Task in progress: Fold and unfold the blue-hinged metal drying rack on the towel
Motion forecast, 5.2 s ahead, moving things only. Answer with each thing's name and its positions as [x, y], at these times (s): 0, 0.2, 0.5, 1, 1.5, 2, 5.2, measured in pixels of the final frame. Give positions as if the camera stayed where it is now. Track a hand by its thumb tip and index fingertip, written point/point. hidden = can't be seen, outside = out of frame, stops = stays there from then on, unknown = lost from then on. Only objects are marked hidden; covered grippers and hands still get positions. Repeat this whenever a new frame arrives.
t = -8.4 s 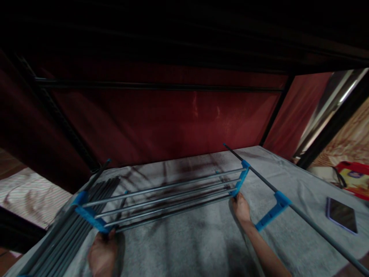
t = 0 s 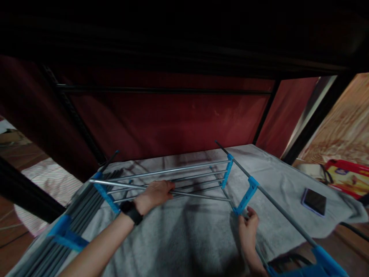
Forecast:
metal rack with blue plastic brackets: [176, 179] [176, 181] [176, 183] [175, 183] [172, 181] [177, 181] [169, 173]
single gray metal rod: [161, 191] [166, 203] [172, 229] [177, 246] [179, 243] [179, 243] hidden
left hand: [171, 197]/[174, 195] [171, 205]/[175, 202] [172, 233]/[179, 227] [167, 260]/[180, 244] [124, 241]/[125, 250] [97, 251]/[90, 257] unknown
right hand: [241, 216]/[245, 213] [238, 212]/[241, 210] [236, 209]/[238, 208] [235, 206]/[236, 205] [233, 204]/[235, 205] unknown

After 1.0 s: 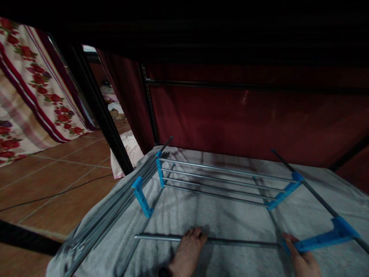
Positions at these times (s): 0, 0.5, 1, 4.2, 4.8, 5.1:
metal rack with blue plastic brackets: [212, 179] [211, 177] [213, 178] [208, 168] stops
single gray metal rod: [206, 241] [208, 240] [208, 240] hidden [201, 217] [201, 217]
left hand: [195, 248]/[208, 240] [167, 211]/[166, 219] [149, 208]/[144, 209] unknown

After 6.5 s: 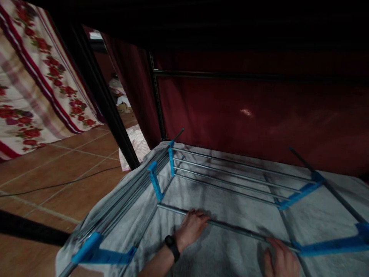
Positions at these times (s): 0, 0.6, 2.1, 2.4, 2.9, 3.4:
left hand: [206, 224]/[211, 222] [166, 208]/[168, 204] [162, 202]/[164, 198] stops

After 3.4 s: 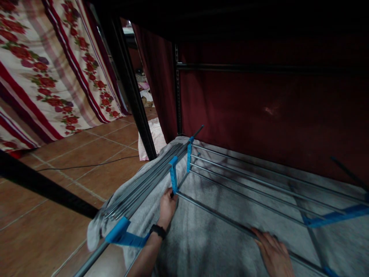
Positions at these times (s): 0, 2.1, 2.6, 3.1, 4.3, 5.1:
metal rack with blue plastic brackets: [240, 175] [236, 170] [231, 170] [230, 169] stops
single gray metal rod: [238, 226] [231, 217] [238, 215] stops
right hand: [258, 243]/[250, 230] outside [306, 230]/[312, 222] unknown

